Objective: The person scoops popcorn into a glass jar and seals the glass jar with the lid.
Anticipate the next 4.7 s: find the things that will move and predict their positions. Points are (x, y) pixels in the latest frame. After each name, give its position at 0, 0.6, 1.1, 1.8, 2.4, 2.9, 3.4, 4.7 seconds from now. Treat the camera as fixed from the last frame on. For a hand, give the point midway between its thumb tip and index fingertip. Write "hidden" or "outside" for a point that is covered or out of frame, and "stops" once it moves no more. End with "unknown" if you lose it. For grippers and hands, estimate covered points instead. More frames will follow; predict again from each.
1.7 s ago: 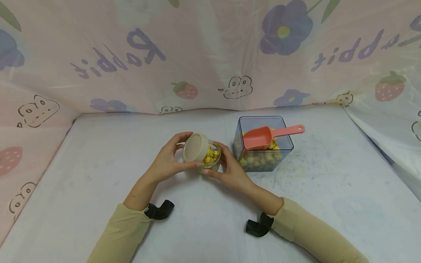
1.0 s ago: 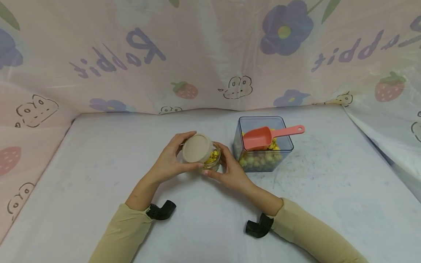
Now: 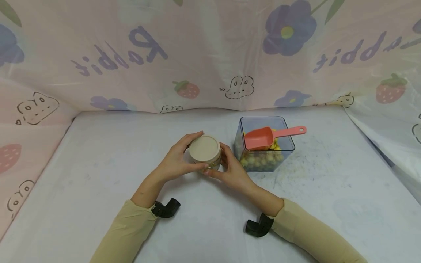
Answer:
left hand: (207, 149) (208, 151) (209, 151) (207, 151) (200, 154) stops

